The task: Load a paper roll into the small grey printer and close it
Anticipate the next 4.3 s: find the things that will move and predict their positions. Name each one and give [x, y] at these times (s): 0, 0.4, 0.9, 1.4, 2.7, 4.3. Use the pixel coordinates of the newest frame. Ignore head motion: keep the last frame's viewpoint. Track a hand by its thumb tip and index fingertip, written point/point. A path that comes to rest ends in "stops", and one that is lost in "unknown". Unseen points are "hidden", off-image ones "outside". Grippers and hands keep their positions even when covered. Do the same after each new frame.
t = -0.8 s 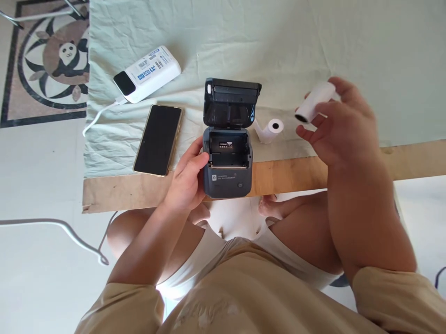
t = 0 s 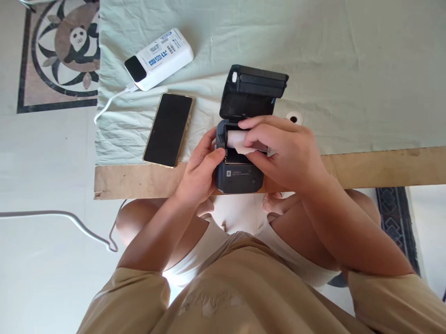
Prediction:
white paper roll with wide black core: [242, 140] [238, 153] hidden hidden [327, 116] [327, 116]
left hand: [223, 140]/[226, 130] [231, 153]/[229, 132] [238, 160]/[227, 130] [231, 153]/[232, 138] [219, 141]/[231, 148] [217, 138]/[229, 141]
right hand: [253, 145]/[246, 152] [234, 175]/[242, 181] [255, 151]/[256, 154] [240, 172]/[237, 124] [303, 106]/[298, 127] [316, 118]/[330, 89]

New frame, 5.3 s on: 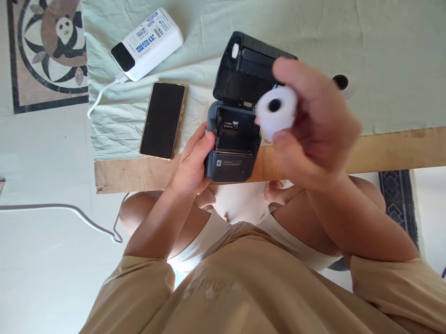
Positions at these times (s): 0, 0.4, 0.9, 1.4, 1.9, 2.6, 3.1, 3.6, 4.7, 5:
small grey printer: [234, 140] [231, 141] [232, 140] [229, 138] [224, 136] [226, 136] [225, 139] [223, 139] [233, 137] [238, 142]
white paper roll with narrow core: [253, 122] [240, 126] [232, 132] [229, 136] [223, 139] hidden hidden hidden [234, 134] [242, 139]
left hand: [208, 121]/[224, 130] [214, 125]/[223, 135] [212, 126]/[225, 131] [206, 124]/[219, 130] [220, 138]/[213, 131] [224, 146]/[217, 125] [210, 132]/[209, 118] [215, 129]/[214, 114] [210, 114]/[224, 125] [215, 121]/[229, 127]

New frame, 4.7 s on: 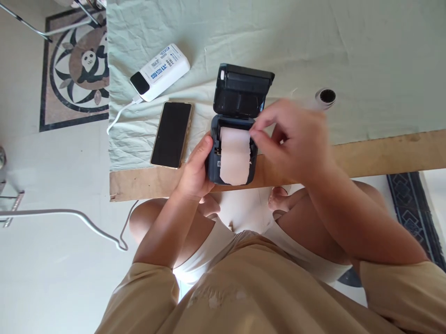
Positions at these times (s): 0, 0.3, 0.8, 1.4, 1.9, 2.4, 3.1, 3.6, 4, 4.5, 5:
white paper roll with narrow core: [235, 144] [243, 148] [301, 96] [271, 123] stops
white paper roll with wide black core: [321, 100] [321, 100] [321, 100] [321, 100] [314, 103] [329, 93] [323, 93] [282, 115] [245, 134] [235, 147] [233, 151]
left hand: [214, 128]/[226, 136] [218, 134]/[230, 138] [203, 124]/[221, 136] [197, 126]/[223, 134] [199, 125]/[223, 137] [195, 127]/[222, 136] [195, 127]/[223, 136] [219, 133]/[226, 138] [230, 143]/[228, 133] [217, 139]/[223, 141] [233, 162]/[223, 134]
right hand: [254, 128]/[256, 130] [246, 150]/[242, 144] [279, 104]/[286, 94] [260, 135]/[266, 109] [309, 124]/[304, 91] [325, 101]/[330, 81] [323, 94]/[326, 84] unknown

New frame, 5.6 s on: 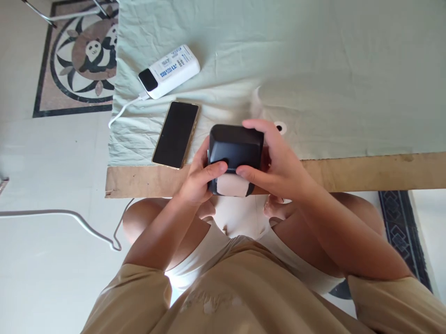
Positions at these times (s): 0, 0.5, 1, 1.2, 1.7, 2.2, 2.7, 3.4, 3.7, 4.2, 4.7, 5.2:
small grey printer: [235, 158] [236, 156] [234, 156] [240, 153] [239, 159] [237, 153] [236, 151] [238, 152] [232, 149] [227, 146] [229, 148] [234, 150]
white paper roll with narrow core: [279, 129] [279, 129] [279, 129] [279, 129] [279, 129] [279, 129] [279, 129] [273, 132] [274, 135] [272, 142] [280, 135] [280, 136]
white paper roll with wide black core: hidden hidden hidden [239, 161] [246, 159] [357, 90] [311, 116] stops
left hand: [224, 155]/[225, 142] [203, 133]/[228, 140] [208, 133]/[221, 148] [215, 138]/[228, 145] [230, 150]/[239, 145] [221, 140]/[231, 145] [215, 134]/[229, 138] [223, 136]/[232, 143] [211, 133]/[224, 138] [201, 131]/[221, 137] [204, 132]/[220, 138] [215, 137]/[228, 140]
right hand: [237, 166]/[235, 128] [245, 161]/[240, 134] [242, 168]/[239, 142] [264, 144]/[269, 146] [252, 162]/[241, 153] [347, 98]/[342, 86] [296, 127]/[302, 115] [270, 143]/[257, 124] [262, 143]/[262, 122] [260, 144]/[270, 115] [274, 134]/[271, 119] [267, 136]/[267, 113]

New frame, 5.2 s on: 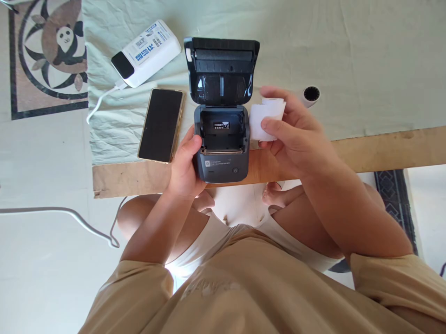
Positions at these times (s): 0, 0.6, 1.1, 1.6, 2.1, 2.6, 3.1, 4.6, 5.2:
small grey printer: [222, 139] [220, 139] [229, 143] [223, 144] [230, 142] [224, 141] [227, 142] [239, 147] [219, 136]
white paper roll with narrow core: [270, 120] [270, 115] [237, 133] [227, 146] [234, 149] hidden hidden [245, 148] [277, 113]
left hand: [199, 125]/[215, 128] [198, 125]/[215, 125] [213, 131]/[218, 130] [201, 134]/[215, 128] [231, 163]/[207, 114] [200, 136]/[212, 130] [211, 139]/[216, 129] [216, 136]/[222, 116] [193, 120]/[208, 124]
right hand: [257, 121]/[256, 96] [268, 108]/[262, 93] [240, 133]/[233, 133] [235, 154]/[230, 168] [218, 163]/[214, 149] [231, 151]/[230, 106] [233, 152]/[228, 110] [252, 151]/[240, 126] [257, 124]/[260, 109]

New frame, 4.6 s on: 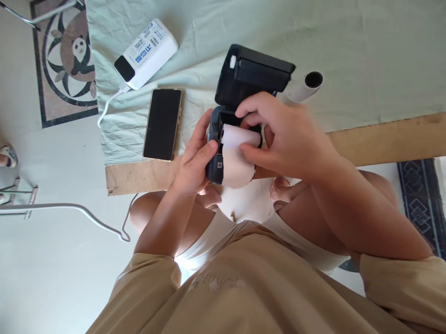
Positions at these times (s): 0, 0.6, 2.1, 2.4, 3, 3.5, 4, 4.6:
small grey printer: [235, 143] [215, 133] [214, 134] [215, 134] [220, 136] [224, 137] stops
white paper roll with narrow core: [241, 144] [274, 105] [261, 117] [261, 117] [261, 117] [261, 117] hidden hidden
white paper roll with wide black core: [305, 87] [305, 87] [334, 54] [331, 52] [329, 59] [328, 62] [226, 123] [233, 126]
left hand: [209, 133]/[217, 112] [187, 118]/[204, 121] [186, 120]/[202, 119] [190, 119]/[202, 117] [194, 122]/[208, 119] [201, 126]/[207, 115] [201, 129]/[208, 117] [202, 136]/[209, 115]
right hand: [249, 146]/[235, 122] [254, 118]/[255, 103] [347, 28]/[325, 45] [353, 16]/[327, 42] [332, 42]/[322, 47] [300, 90]/[299, 36] [243, 127]/[234, 138] [247, 132]/[231, 133]

